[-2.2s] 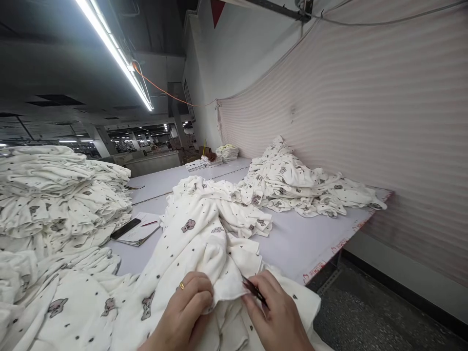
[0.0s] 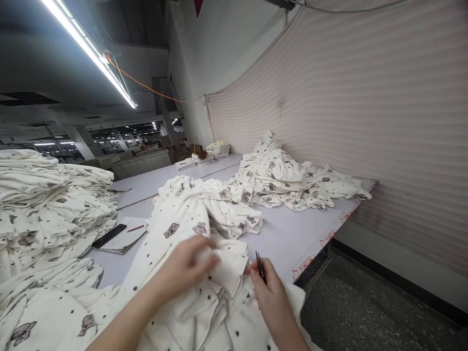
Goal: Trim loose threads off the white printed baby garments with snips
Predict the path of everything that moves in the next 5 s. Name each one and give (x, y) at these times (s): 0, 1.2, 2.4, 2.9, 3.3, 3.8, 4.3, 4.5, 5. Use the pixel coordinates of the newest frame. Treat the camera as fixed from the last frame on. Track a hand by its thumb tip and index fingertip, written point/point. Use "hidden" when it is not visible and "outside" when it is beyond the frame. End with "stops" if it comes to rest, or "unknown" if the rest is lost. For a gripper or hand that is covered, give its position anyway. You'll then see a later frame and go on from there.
black thread snips: (261, 268) (247, 291) (238, 287) (234, 289) (256, 270) (241, 280) (183, 316) (193, 308) (156, 347)
white printed baby garment: (183, 265) (188, 252) (177, 258) (178, 257) (174, 262) (171, 268) (131, 296) (120, 292) (118, 304)
left hand: (211, 254)/(209, 243) (209, 268)/(211, 272) (213, 272)/(213, 278) (219, 276)/(219, 285) unknown
right hand: (253, 265)/(253, 272) (236, 293)/(234, 285) (225, 285)/(222, 282) (223, 286)/(218, 280) (243, 267)/(243, 277) (232, 276)/(227, 289) (176, 335)/(175, 314) (185, 312)/(179, 311) (159, 344)/(147, 317)

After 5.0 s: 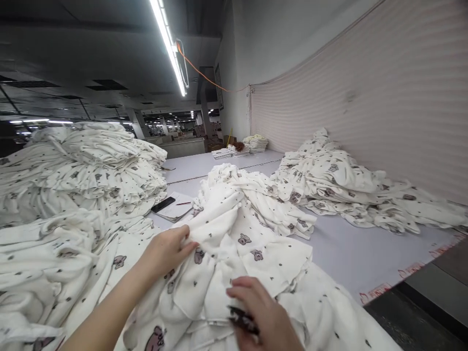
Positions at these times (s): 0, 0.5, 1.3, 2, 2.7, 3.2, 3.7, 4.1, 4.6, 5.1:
black thread snips: (243, 320) (261, 293) (268, 304) (264, 275) (297, 284) (323, 279) (284, 276) (289, 247) (292, 279) (283, 278)
white printed baby garment: (205, 268) (208, 264) (213, 266) (218, 252) (218, 256) (240, 241) (243, 253) (243, 238) (238, 242) (237, 243)
left hand: (193, 240)/(188, 244) (213, 311)/(225, 301) (230, 297)/(234, 296) (243, 276)/(242, 280) (195, 230)/(199, 232) (264, 272)/(269, 284) (230, 264)/(219, 269) (261, 254)/(265, 258) (249, 288)/(252, 285) (260, 272)/(261, 273)
right hand: (244, 318)/(231, 289) (245, 292)/(245, 301) (263, 306)/(256, 295) (252, 274)/(252, 274) (278, 273)/(276, 279) (313, 274)/(306, 277) (295, 284)/(279, 274) (278, 245)/(268, 246) (294, 280)/(288, 276) (272, 271)/(268, 276)

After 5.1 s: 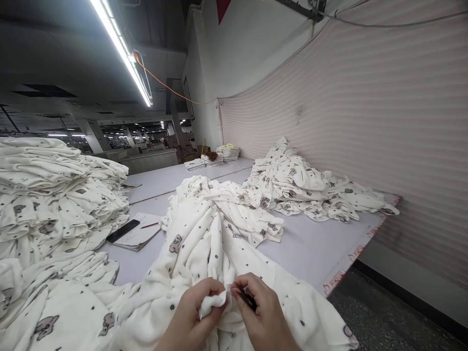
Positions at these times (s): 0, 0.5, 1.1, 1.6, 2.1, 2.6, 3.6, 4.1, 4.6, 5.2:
black thread snips: (247, 298) (254, 294) (249, 306) (255, 292) (251, 324) (242, 311) (235, 313) (245, 308) (274, 291) (258, 317)
white printed baby garment: (199, 268) (200, 265) (200, 268) (200, 267) (197, 275) (192, 271) (190, 274) (191, 273) (174, 279) (170, 304)
left hand: (224, 297)/(226, 297) (220, 290)/(224, 293) (224, 296)/(228, 299) (226, 301)/(221, 308) (206, 318)/(212, 333) (208, 307)/(199, 320) (208, 313)/(205, 326) (211, 313)/(209, 324) (150, 258)/(151, 256) (231, 343)/(238, 323)
right hand: (235, 293)/(233, 299) (235, 295)/(236, 290) (237, 311)/(229, 307) (239, 300)/(236, 279) (235, 335)/(232, 295) (231, 310)/(223, 296) (228, 316)/(219, 300) (234, 305)/(224, 301) (268, 285)/(271, 298) (244, 314)/(246, 331)

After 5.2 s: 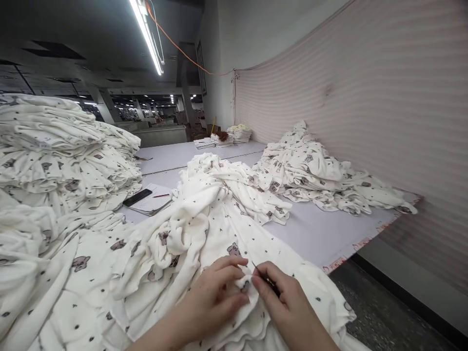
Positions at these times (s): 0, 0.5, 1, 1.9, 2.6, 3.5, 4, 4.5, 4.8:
black thread snips: (267, 279) (257, 291) (247, 305) (274, 283) (275, 289) (272, 314) (260, 300) (268, 293) (257, 307)
white printed baby garment: (186, 258) (191, 248) (195, 253) (205, 249) (211, 253) (208, 261) (199, 268) (199, 265) (206, 260)
left hand: (239, 295)/(247, 282) (215, 257)/(208, 268) (201, 296)/(199, 312) (241, 283)/(240, 284) (238, 305)/(240, 309) (255, 271)/(250, 280) (225, 267)/(217, 259) (226, 303)/(213, 323) (237, 287)/(232, 294)

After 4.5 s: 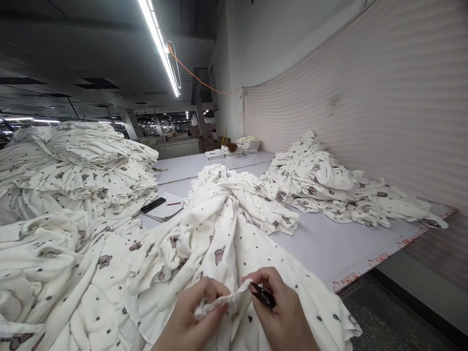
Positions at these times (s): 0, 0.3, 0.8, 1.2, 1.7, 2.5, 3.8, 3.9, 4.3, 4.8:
black thread snips: (263, 294) (252, 306) (267, 302) (264, 302) (270, 304) (284, 284) (321, 253) (318, 247) (312, 246) (299, 239)
white printed baby garment: (201, 263) (208, 260) (210, 261) (212, 262) (215, 265) (207, 278) (229, 231) (236, 229) (242, 225) (242, 224)
left hand: (223, 297)/(211, 315) (233, 285)/(230, 293) (238, 285)/(238, 289) (248, 290)/(247, 288) (245, 294)/(245, 270) (261, 325)/(256, 303) unknown
right hand: (253, 292)/(248, 289) (246, 300)/(239, 290) (249, 300)/(246, 293) (249, 297)/(240, 289) (262, 303)/(252, 291) (272, 282)/(272, 282) (310, 246)/(305, 248) (307, 242)/(302, 244) (297, 240)/(293, 238) (287, 235)/(285, 242)

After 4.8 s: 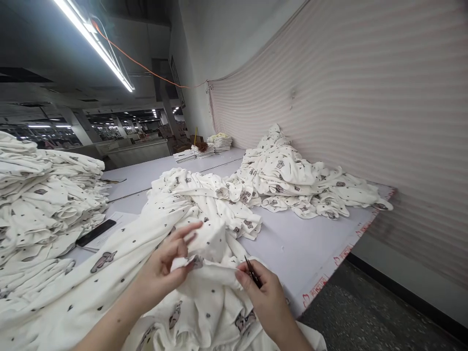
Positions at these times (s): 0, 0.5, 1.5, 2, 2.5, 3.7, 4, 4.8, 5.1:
black thread snips: (253, 273) (269, 312) (251, 306) (274, 290) (303, 285) (265, 304) (250, 301) (256, 292) (248, 308)
white printed baby garment: (172, 273) (173, 272) (172, 273) (177, 272) (184, 261) (173, 271) stops
left hand: (196, 260)/(186, 265) (217, 304)/(227, 309) (232, 293)/(234, 293) (211, 255)/(212, 255) (254, 263)/(255, 269) (232, 284)/(238, 287) (229, 278)/(229, 285) (228, 282)/(233, 284) (222, 288)/(220, 293)
right hand: (238, 271)/(237, 279) (250, 306)/(250, 304) (242, 305)/(236, 290) (269, 289)/(264, 287) (292, 281)/(289, 286) (247, 296)/(247, 279) (241, 298)/(236, 280) (245, 287)/(237, 282) (239, 309)/(231, 287)

